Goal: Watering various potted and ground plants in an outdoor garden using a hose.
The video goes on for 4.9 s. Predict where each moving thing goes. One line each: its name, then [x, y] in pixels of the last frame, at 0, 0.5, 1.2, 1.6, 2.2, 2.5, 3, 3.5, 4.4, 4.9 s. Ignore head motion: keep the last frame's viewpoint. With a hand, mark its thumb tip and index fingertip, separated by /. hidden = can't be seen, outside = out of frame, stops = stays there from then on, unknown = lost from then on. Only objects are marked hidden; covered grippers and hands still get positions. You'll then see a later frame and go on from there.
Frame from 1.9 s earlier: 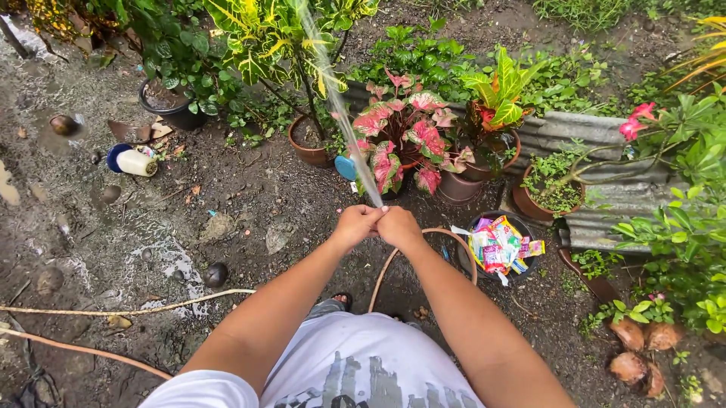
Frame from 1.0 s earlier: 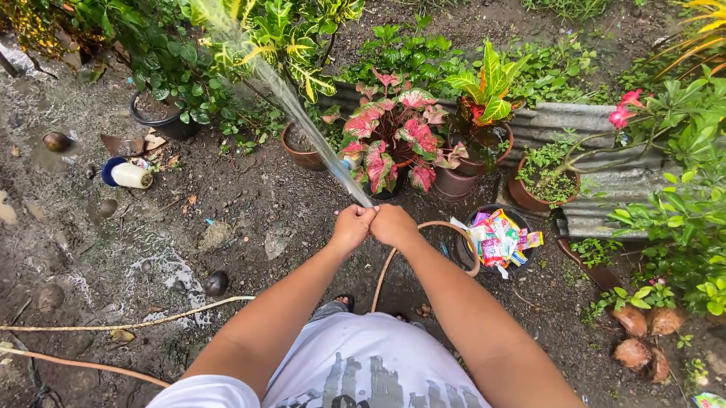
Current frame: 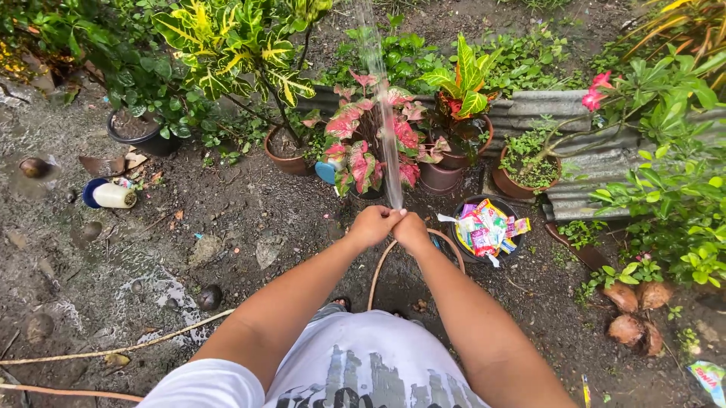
orange garden hose: [442, 236] [439, 288] [455, 288] [459, 290] [460, 292] [455, 295] [455, 258] [471, 241] [481, 229] [484, 231]
left hand: [405, 213]/[393, 220] [412, 218]/[400, 214] [415, 218]/[404, 211] [418, 218]/[408, 211] [421, 218]/[412, 212] [428, 217]/[419, 210] [491, 171]/[487, 184] [519, 132]/[518, 155] [518, 124]/[514, 148] [522, 125]/[517, 151]
right hand: [393, 211]/[396, 223] [427, 218]/[426, 233] [464, 217]/[454, 231] [472, 218]/[466, 232] [471, 221]/[460, 237] [465, 224]/[453, 241] [477, 163]/[463, 181] [500, 130]/[488, 148] stops

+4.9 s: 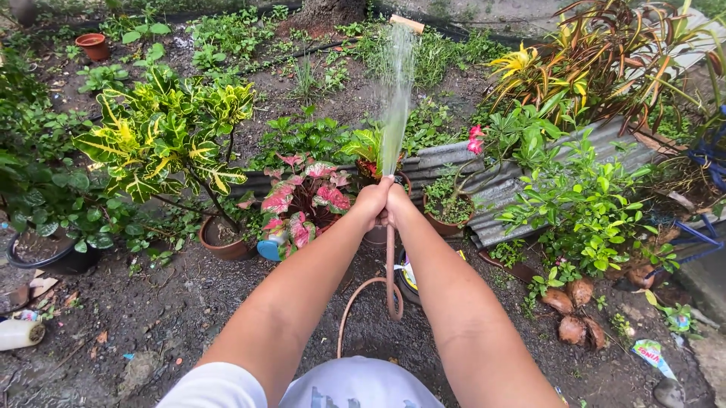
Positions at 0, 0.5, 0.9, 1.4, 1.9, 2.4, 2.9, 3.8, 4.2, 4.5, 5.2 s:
orange garden hose: [390, 266] [400, 279] [402, 291] [397, 291] [385, 289] [382, 289] [376, 293] [381, 302] [391, 308] [397, 312] [408, 320]
left hand: [391, 175]/[394, 194] [409, 186]/[409, 208] [411, 197]/[412, 220] [400, 195]/[402, 218] [372, 195]/[379, 217] [349, 202]/[362, 225] [342, 208]/[355, 230] [374, 210]/[378, 235] [397, 215]/[399, 240] [407, 219]/[408, 245] [427, 227]/[423, 252]
right hand: [380, 180]/[378, 196] [396, 188]/[389, 206] [401, 196]/[391, 215] [388, 196]/[387, 215] [362, 197]/[361, 217] [339, 215]/[344, 230] [334, 216]/[339, 234] [365, 216]/[364, 233] [385, 221]/[382, 237] [395, 223]/[391, 240] [414, 228]/[410, 247]

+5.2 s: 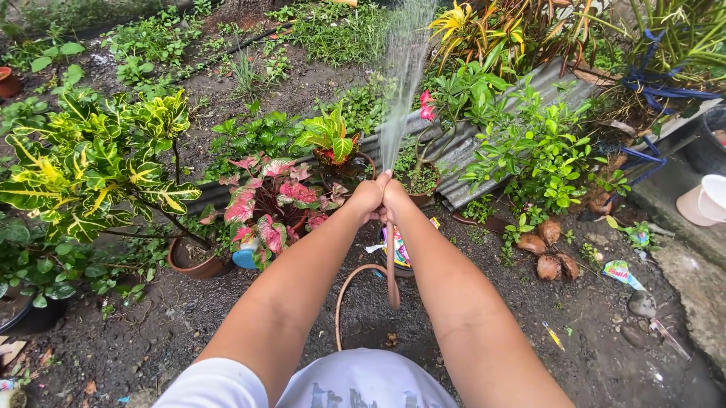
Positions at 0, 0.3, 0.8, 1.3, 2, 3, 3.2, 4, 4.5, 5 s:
orange garden hose: [390, 261] [387, 264] [404, 269] [423, 270] [446, 264] [442, 263] [432, 266] [435, 264] [433, 260] [426, 266]
left hand: [390, 170]/[392, 195] [400, 178]/[399, 198] [432, 188]/[427, 208] [452, 191]/[451, 207] [469, 185]/[468, 202] [474, 190]/[469, 208] [467, 200]/[460, 217] [458, 191]/[457, 205] [454, 185]/[452, 198] [464, 196]/[460, 209]
right hand: [380, 177]/[380, 194] [392, 182]/[386, 197] [422, 188]/[413, 205] [444, 189]/[433, 206] [459, 185]/[449, 201] [459, 190]/[450, 206] [457, 198]/[446, 213] [450, 192]/[441, 207] [444, 185]/[435, 203] [456, 193]/[442, 207]

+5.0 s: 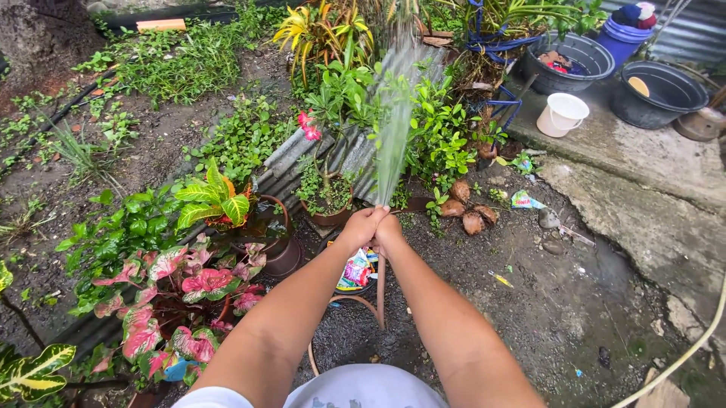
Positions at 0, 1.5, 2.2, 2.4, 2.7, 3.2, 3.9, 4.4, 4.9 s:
orange garden hose: [381, 289] [426, 309] [409, 314] [408, 312] [413, 311] [433, 291] [425, 323] [421, 297] [428, 299]
left hand: [387, 207]/[387, 219] [447, 226]/[439, 234] [436, 232]/[434, 238] [437, 231]/[438, 242] [439, 228]/[440, 239] [453, 200]/[455, 209] [442, 254]/[438, 274] [435, 244]/[423, 240] [440, 244]/[436, 237]
right hand: [377, 204]/[371, 223] [437, 222]/[426, 238] [426, 228]/[417, 241] [430, 229]/[419, 244] [434, 226]/[422, 238] [446, 199]/[435, 212] [427, 247]/[424, 265] [439, 221]/[432, 231] [452, 218]/[451, 215]

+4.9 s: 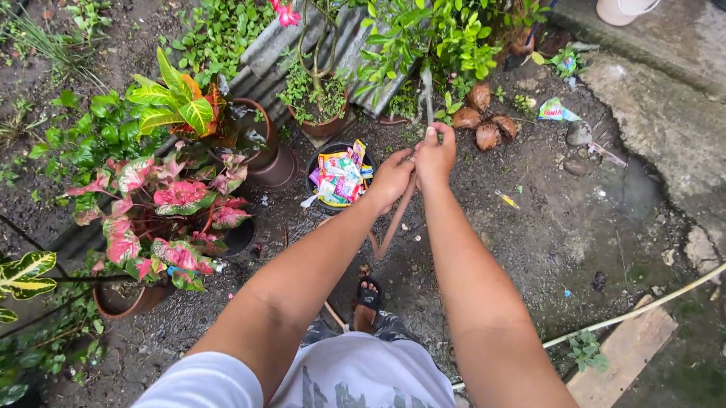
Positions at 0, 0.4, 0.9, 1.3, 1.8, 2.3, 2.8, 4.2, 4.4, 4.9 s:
orange garden hose: [395, 221] [396, 221] [395, 222] [396, 221] [404, 229] [405, 222] [401, 223] [408, 226] [412, 229] [385, 235]
left hand: [412, 161]/[412, 151] [416, 159]/[415, 154] [421, 163]/[423, 157] [419, 165]/[422, 157] [422, 168]/[421, 163] [419, 169]/[423, 165] [411, 168]/[416, 165] [395, 170]/[400, 167] [397, 170]/[402, 165] [391, 160]/[395, 161]
right hand: [430, 129]/[431, 125] [438, 140]/[438, 140] [438, 146]/[438, 145] [440, 146]/[440, 145] [455, 163]/[455, 164] [441, 148]/[439, 148] [434, 145]/[431, 143] [458, 153]/[458, 152] [465, 162]/[465, 163] [397, 160]/[397, 163]

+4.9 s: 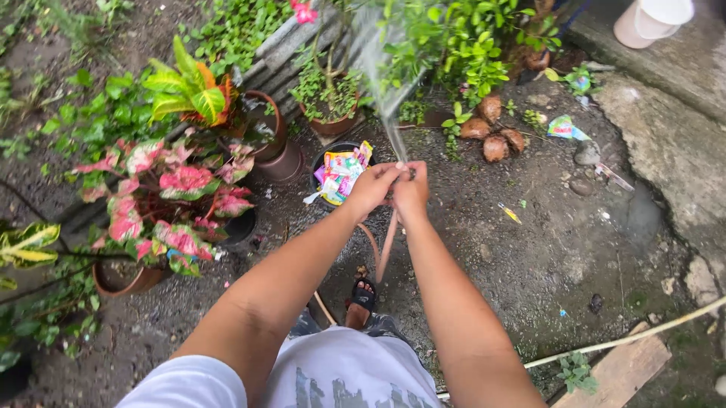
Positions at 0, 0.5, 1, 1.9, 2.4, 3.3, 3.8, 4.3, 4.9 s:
orange garden hose: [388, 240] [339, 274] [245, 243] [162, 262] [162, 320] outside outside outside outside
left hand: [400, 167]/[403, 168] [300, 208]/[309, 206] [168, 281]/[183, 281] [44, 331]/[71, 343] outside outside outside outside outside
right hand: [405, 167]/[405, 170] [300, 202]/[303, 200] [163, 286]/[168, 283] [50, 354]/[56, 346] outside outside outside outside outside

